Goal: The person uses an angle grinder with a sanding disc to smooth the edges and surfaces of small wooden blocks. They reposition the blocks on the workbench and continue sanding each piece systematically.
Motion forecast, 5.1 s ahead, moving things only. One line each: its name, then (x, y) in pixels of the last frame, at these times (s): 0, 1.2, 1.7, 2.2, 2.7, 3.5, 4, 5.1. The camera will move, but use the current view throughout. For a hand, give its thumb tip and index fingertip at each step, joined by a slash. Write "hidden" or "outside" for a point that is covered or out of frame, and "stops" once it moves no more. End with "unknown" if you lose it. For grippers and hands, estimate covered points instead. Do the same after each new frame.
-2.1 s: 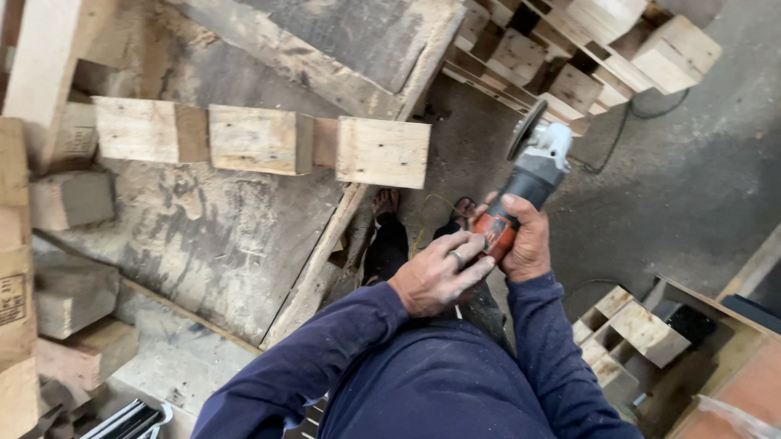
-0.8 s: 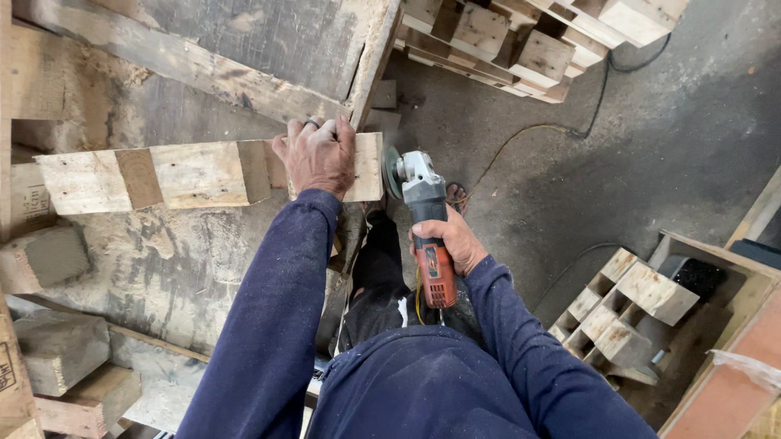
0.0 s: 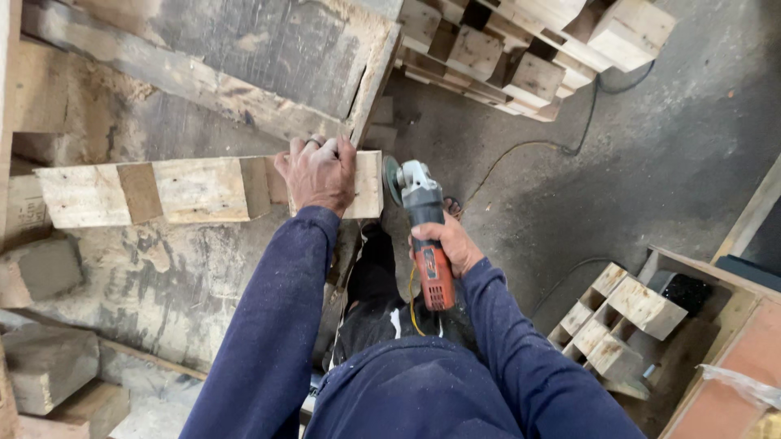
orange and grey angle grinder: (426, 222) (426, 220) (423, 227) (424, 249) (426, 245) (431, 210) (434, 214) (442, 223)
right hand: (415, 227)/(414, 221) (417, 230)/(417, 220) (413, 240)/(414, 223) (414, 260)/(417, 242) (420, 260)/(419, 247) (428, 223)/(424, 221) (429, 224)/(423, 222) (434, 238)/(429, 232)

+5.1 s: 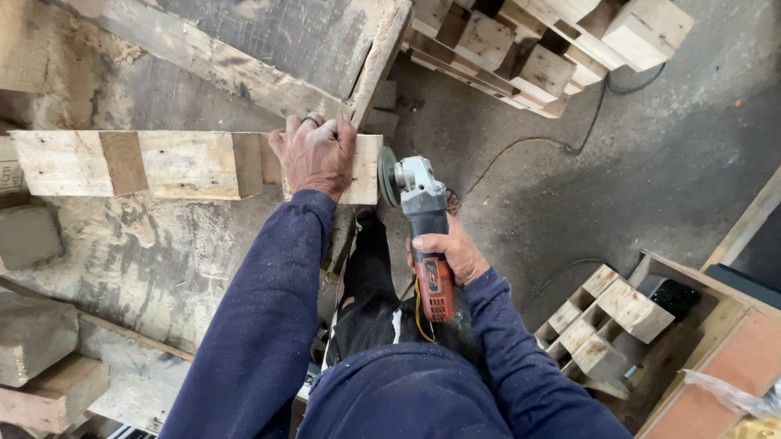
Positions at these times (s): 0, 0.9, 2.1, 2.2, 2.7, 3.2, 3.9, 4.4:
orange and grey angle grinder: (428, 226) (423, 245) (427, 207) (428, 214) (426, 237) (427, 246) (424, 218) (430, 203)
right hand: (418, 241)/(415, 233) (412, 260)/(413, 247) (421, 218)/(416, 216) (423, 229)/(419, 217) (421, 248)/(417, 234) (420, 261)/(419, 246) (416, 234)/(415, 222) (423, 216)/(422, 211)

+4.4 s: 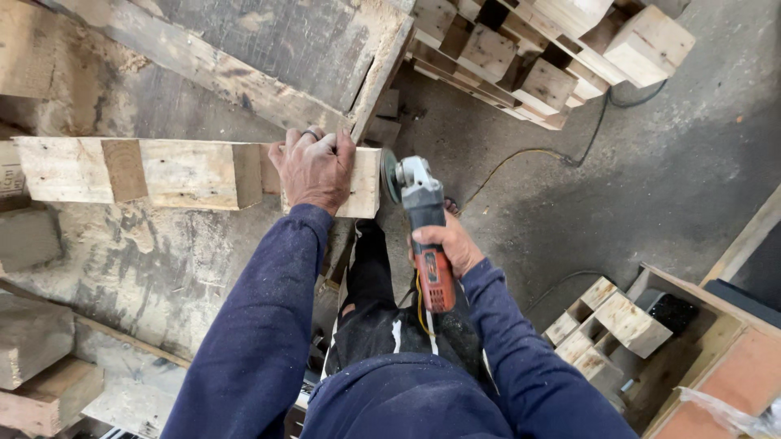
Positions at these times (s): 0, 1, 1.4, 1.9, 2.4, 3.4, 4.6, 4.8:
orange and grey angle grinder: (426, 221) (428, 245) (437, 224) (283, 223) (223, 230) (263, 220) (337, 257) (337, 257)
wooden pallet runner with three blocks: (195, 173) (205, 171) (233, 179) (233, 179) (224, 171) (174, 143) (86, 189) (100, 205)
left hand: (346, 131)/(340, 151) (350, 140)/(342, 150) (390, 307)/(379, 267) (287, 317)/(268, 276) (183, 218)/(173, 154) (121, 153)/(83, 137) (239, 235)/(217, 153) (257, 348)/(281, 288)
right hand: (420, 234)/(417, 227) (419, 258)/(419, 244) (425, 238)/(417, 229) (267, 234)/(272, 225) (206, 249)/(222, 234) (247, 241)/(255, 229) (320, 266)/(327, 251) (323, 265)/(322, 255)

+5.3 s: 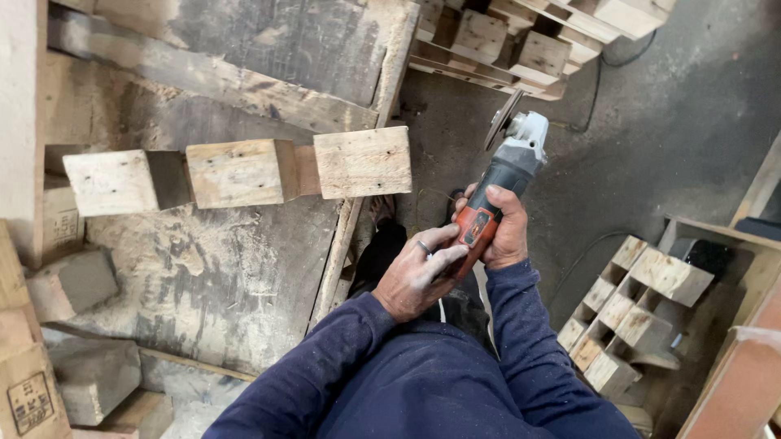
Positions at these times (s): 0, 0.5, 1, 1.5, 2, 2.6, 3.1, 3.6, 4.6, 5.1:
orange and grey angle grinder: (498, 189) (500, 186) (465, 210) (445, 221) (439, 221) (439, 215) (438, 207) (437, 204) (437, 189) (439, 192)
wooden pallet runner with three blocks: (239, 173) (239, 173) (220, 164) (214, 147) (210, 142) (209, 146) (206, 144) (207, 153) stops
left hand: (453, 283)/(466, 249) (447, 284)/(468, 264) (377, 126)/(365, 121) (374, 92)/(367, 118) (371, 91)/(364, 116) (369, 95)/(361, 121) (367, 97)/(359, 123) (368, 101)/(359, 123) stops
right hand: (494, 192)/(472, 191) (493, 191)/(470, 191) (456, 224)/(454, 203) (440, 235)/(435, 218) (432, 234)/(429, 216) (431, 226)/(429, 210) (432, 220)/(427, 208) (428, 213)/(427, 203) (430, 202)/(426, 194) (430, 200)/(428, 196)

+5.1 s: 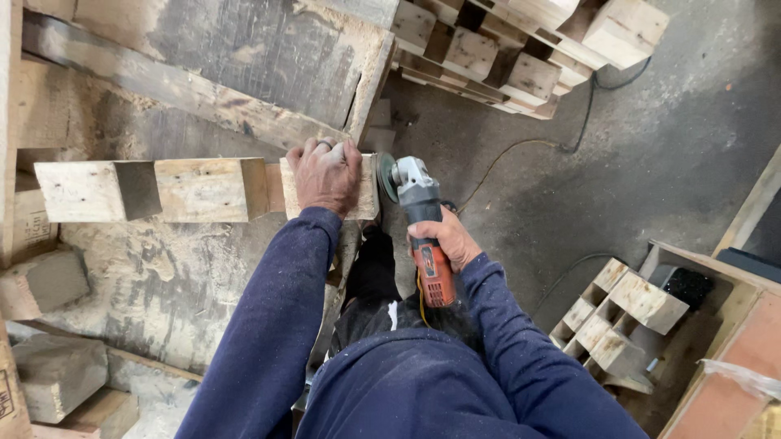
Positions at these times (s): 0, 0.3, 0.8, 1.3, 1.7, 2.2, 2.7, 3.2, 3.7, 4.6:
orange and grey angle grinder: (423, 219) (422, 213) (422, 222) (422, 218) (421, 228) (426, 220) (423, 227) (429, 223) (429, 217) (431, 236)
right hand: (414, 228)/(415, 222) (413, 222)/(415, 217) (413, 234)/(413, 222) (414, 236)/(413, 227) (412, 245)/(411, 227) (415, 231)/(416, 218) (417, 241)/(418, 228) (422, 235)/(420, 227) (423, 232)/(423, 224) (424, 245)/(422, 235)

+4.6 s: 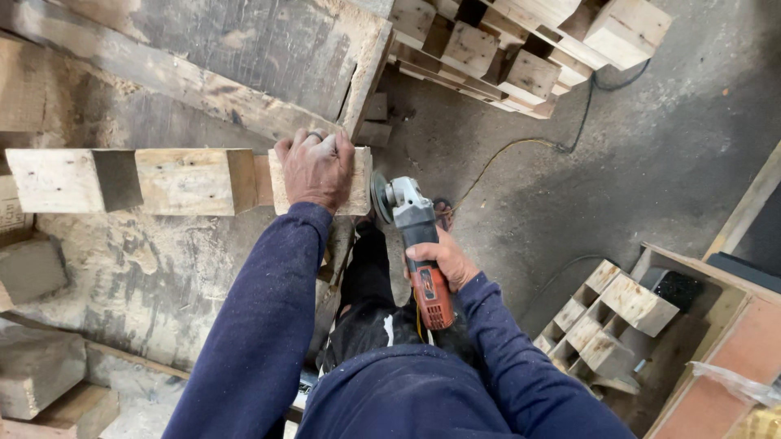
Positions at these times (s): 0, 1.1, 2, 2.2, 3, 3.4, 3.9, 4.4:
orange and grey angle grinder: (420, 240) (420, 252) (413, 256) (414, 257) (417, 236) (419, 233) (424, 232) (425, 230)
right hand: (412, 249)/(412, 238) (415, 261)/(415, 247) (408, 267)/(405, 260) (407, 265)/(408, 256) (409, 250)/(409, 239) (409, 244)/(409, 229) stops

